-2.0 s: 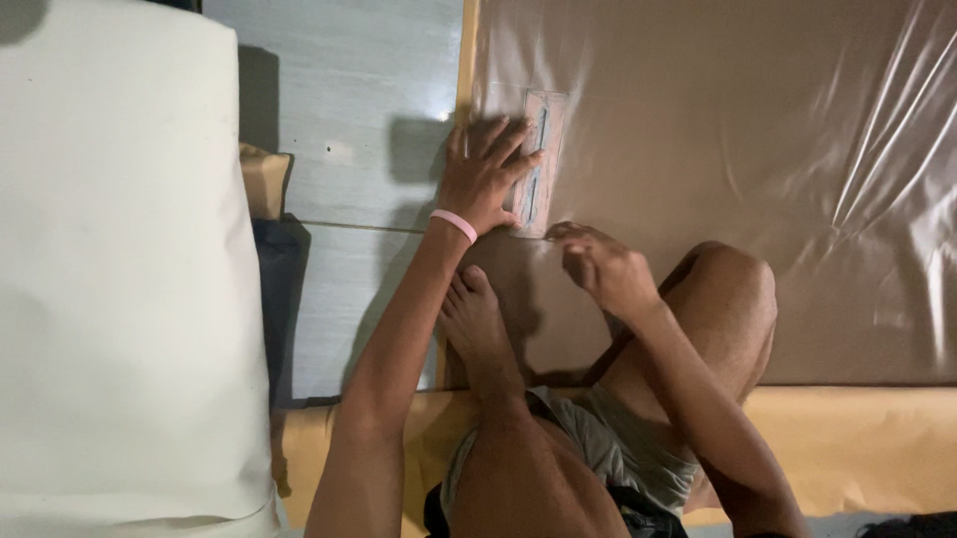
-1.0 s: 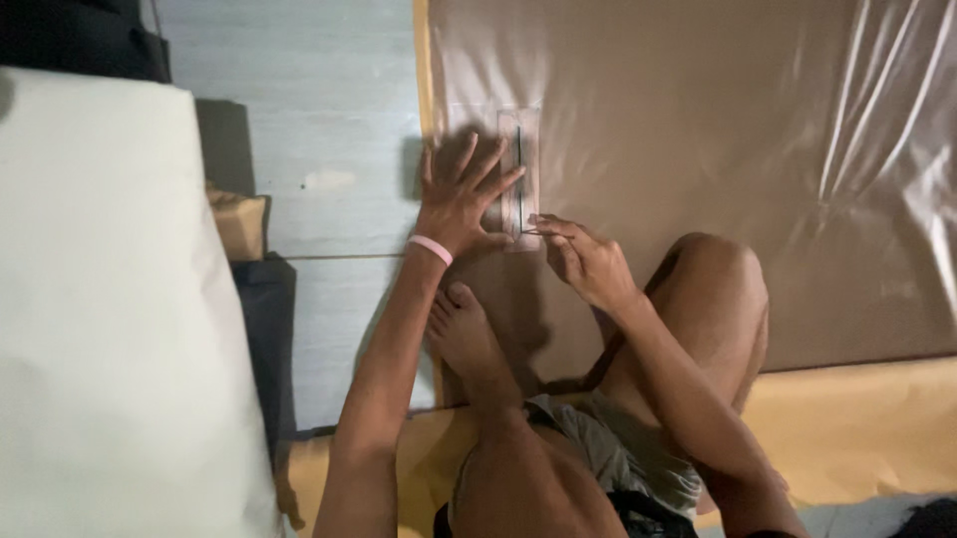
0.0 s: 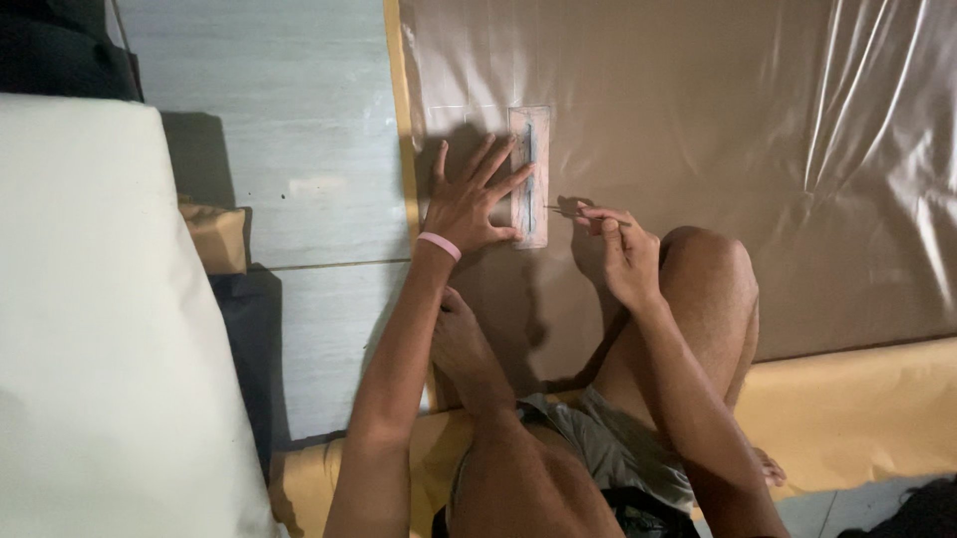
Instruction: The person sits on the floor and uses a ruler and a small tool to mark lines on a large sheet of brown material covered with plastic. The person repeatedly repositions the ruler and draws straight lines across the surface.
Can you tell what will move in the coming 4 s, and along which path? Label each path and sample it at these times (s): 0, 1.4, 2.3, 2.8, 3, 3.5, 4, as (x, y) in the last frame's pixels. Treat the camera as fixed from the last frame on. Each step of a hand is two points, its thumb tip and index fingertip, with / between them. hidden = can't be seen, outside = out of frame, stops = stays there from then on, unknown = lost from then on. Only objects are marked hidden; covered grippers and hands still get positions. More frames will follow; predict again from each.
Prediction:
pinkish rectangular ruler template with blue center slot: (529, 176) (527, 177) (526, 177) (526, 176) (525, 176) (518, 174) (573, 177)
small thin marking tool: (565, 211) (563, 115) (534, 249) (552, 156) (539, 181) hidden hidden
left hand: (519, 246)/(532, 167) (517, 240)/(536, 155) (515, 238)/(536, 154) (516, 237)/(517, 137) (518, 237)/(514, 136) (518, 230)/(509, 126) (564, 221)/(580, 152)
right hand: (606, 216)/(590, 209) (585, 132)/(575, 119) (564, 275)/(548, 262) (573, 173)/(565, 165) (553, 201)/(540, 179) (617, 234)/(600, 223) (780, 219)/(781, 202)

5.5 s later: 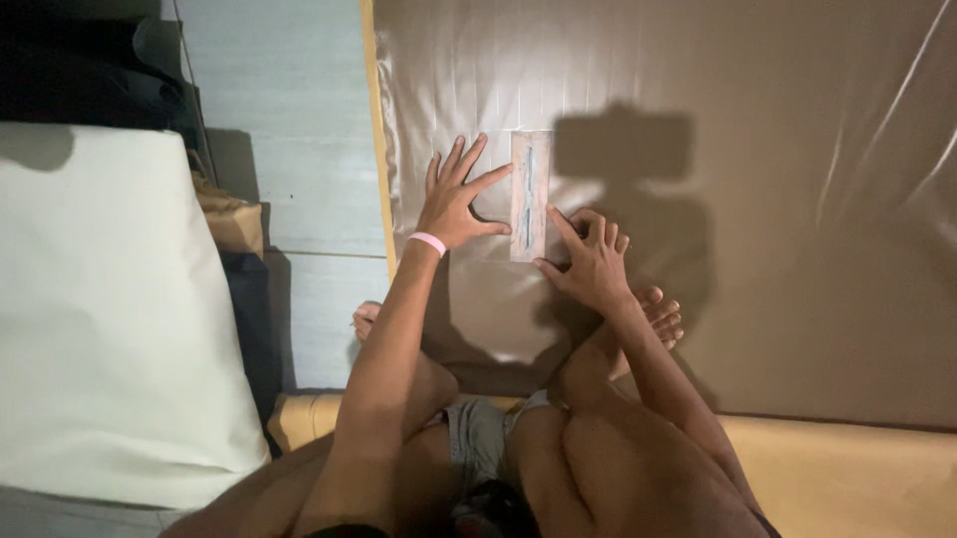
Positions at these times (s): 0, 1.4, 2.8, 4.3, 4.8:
small thin marking tool: hidden hidden (559, 131) (525, 245) (539, 230)
left hand: (508, 240)/(511, 172) (509, 233)/(512, 162) (514, 248)/(538, 157) (517, 249)/(518, 155) (513, 249)/(523, 165)
right hand: (539, 269)/(551, 213) (538, 260)/(550, 207) (574, 151)/(563, 130) (553, 258)/(523, 247) (553, 257)/(540, 244)

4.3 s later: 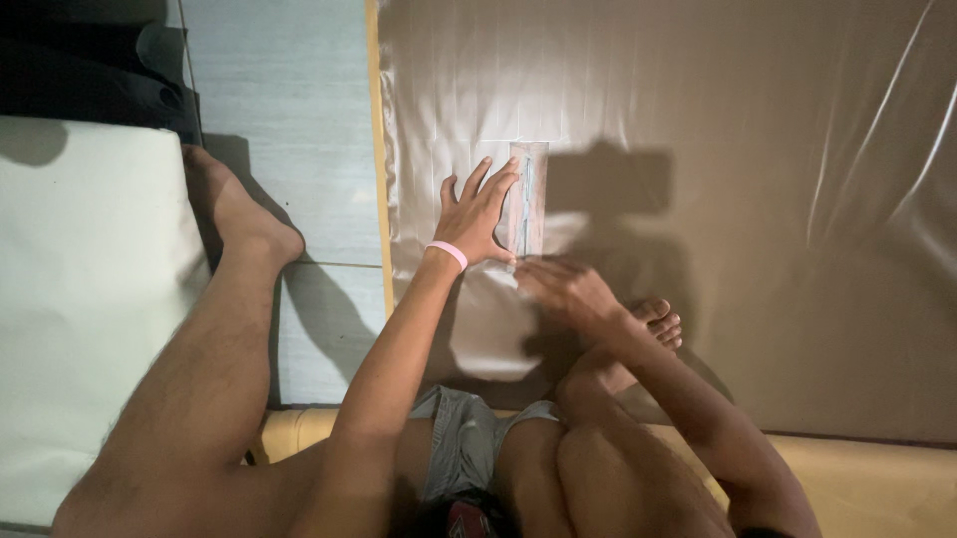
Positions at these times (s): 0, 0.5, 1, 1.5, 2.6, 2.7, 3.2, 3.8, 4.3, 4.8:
pinkish rectangular ruler template with blue center slot: (526, 206) (526, 207) (564, 210) (562, 210) (562, 208) (563, 209) (561, 208) (559, 208) (600, 212) (597, 210)
small thin marking tool: (520, 265) (535, 250) (599, 255) (599, 254) (577, 231) (578, 280) (587, 266) (566, 242) (614, 254) (630, 257)
left hand: (512, 268)/(514, 175) (508, 269)/(519, 185) (546, 274)/(565, 202) (546, 279)/(564, 205) (546, 277)/(565, 203) (546, 277)/(566, 203) (544, 275)/(562, 201) (545, 275)/(549, 177) (582, 278)/(602, 205) (582, 277)/(600, 201)
right hand: (549, 278)/(519, 266) (549, 276)/(536, 263) (627, 271)/(617, 260) (631, 269)/(616, 260) (595, 260)/(580, 231) (596, 304)/(579, 282) (609, 292)/(602, 265) (579, 272)/(566, 258) (638, 282)/(629, 262) (657, 278)/(644, 265)

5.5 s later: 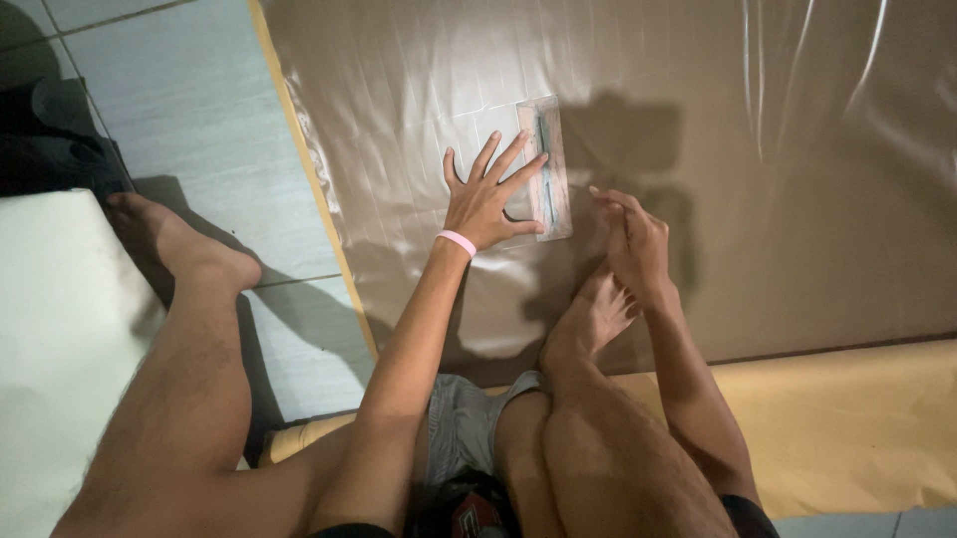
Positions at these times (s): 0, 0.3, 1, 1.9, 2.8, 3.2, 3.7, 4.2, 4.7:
pinkish rectangular ruler template with blue center slot: (544, 169) (544, 168) (544, 167) (541, 168) (583, 160) stops
small thin marking tool: (585, 188) (583, 116) (549, 244) (558, 205) (614, 211) (620, 210) (622, 200) (607, 91) (587, 239)
left hand: (545, 242)/(545, 161) (543, 239)/(544, 158) (541, 238)/(544, 158) (541, 236)/(521, 137) (582, 236)/(587, 152) (581, 238)/(586, 153) (580, 234)/(583, 152) stops
right hand: (614, 204)/(601, 192) (605, 139)/(597, 120) (577, 268)/(555, 253) (575, 230)/(561, 219) (645, 226)/(632, 214) (650, 224)/(634, 213) (652, 218)/(638, 206) (621, 114)/(616, 95) (611, 267)/(599, 251)

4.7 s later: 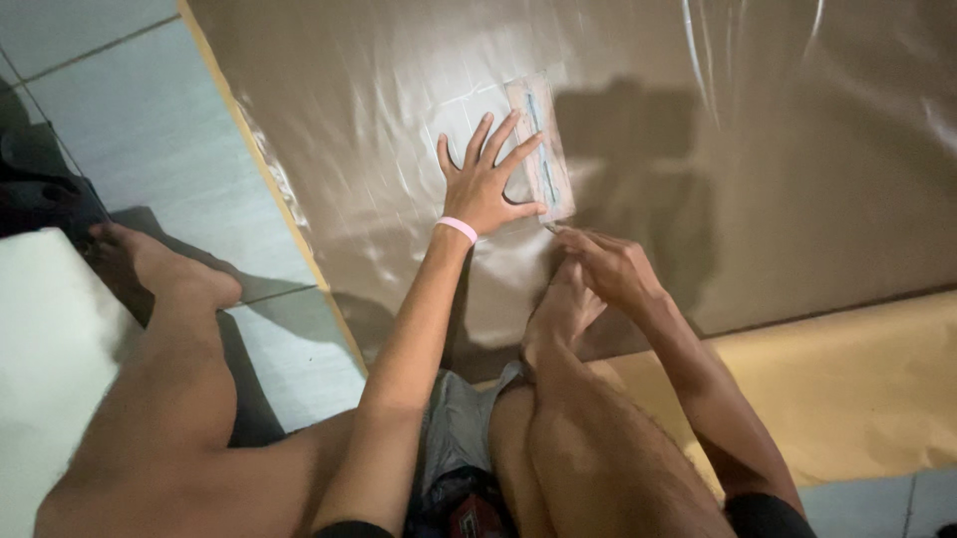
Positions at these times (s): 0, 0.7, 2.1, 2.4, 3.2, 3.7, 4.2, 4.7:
pinkish rectangular ruler template with blue center slot: (540, 149) (535, 149) (579, 133) stops
small thin marking tool: (552, 227) (543, 149) (619, 190) (622, 173) (605, 67) (613, 105) (594, 212) (582, 106)
left hand: (544, 220)/(540, 137) (540, 220)/(512, 119) (585, 212)/(584, 128) (585, 211)/(586, 128) (588, 204)/(587, 126) (587, 206)/(587, 126) (583, 206)/(585, 127) (581, 207)/(555, 105)
right hand: (579, 254)/(565, 238) (564, 171)/(547, 155) (652, 206)/(639, 194) (656, 187)/(641, 178) (617, 111)/(609, 78) (619, 159)/(613, 120) (627, 239)/(611, 215) (601, 135)/(587, 113)

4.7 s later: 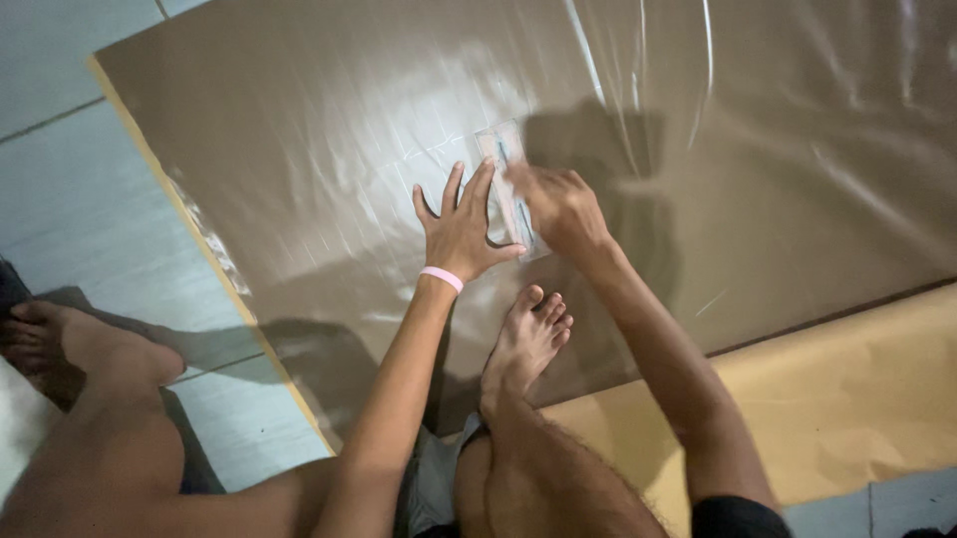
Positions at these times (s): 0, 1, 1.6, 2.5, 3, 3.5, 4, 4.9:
pinkish rectangular ruler template with blue center slot: (514, 193) (515, 191) (552, 180) (550, 178) (552, 179) (550, 178) (549, 177) (513, 175)
small thin marking tool: (510, 169) (555, 224) (592, 233) (598, 191) (568, 123) (572, 251) (551, 139) hidden
left hand: (522, 258)/(487, 166) (526, 259)/(509, 174) (556, 249)/(549, 167) (560, 247)/(547, 167) (557, 248)/(549, 165) (556, 245)/(549, 162) (554, 248)/(525, 151) (531, 197)/(509, 152)
right hand: (531, 194)/(514, 176) (577, 255)/(561, 239) (624, 240)/(610, 233) (624, 208)/(611, 197) (578, 151)/(570, 132) (600, 276)/(580, 252) (568, 163)/(559, 146) (703, 234)/(711, 232)

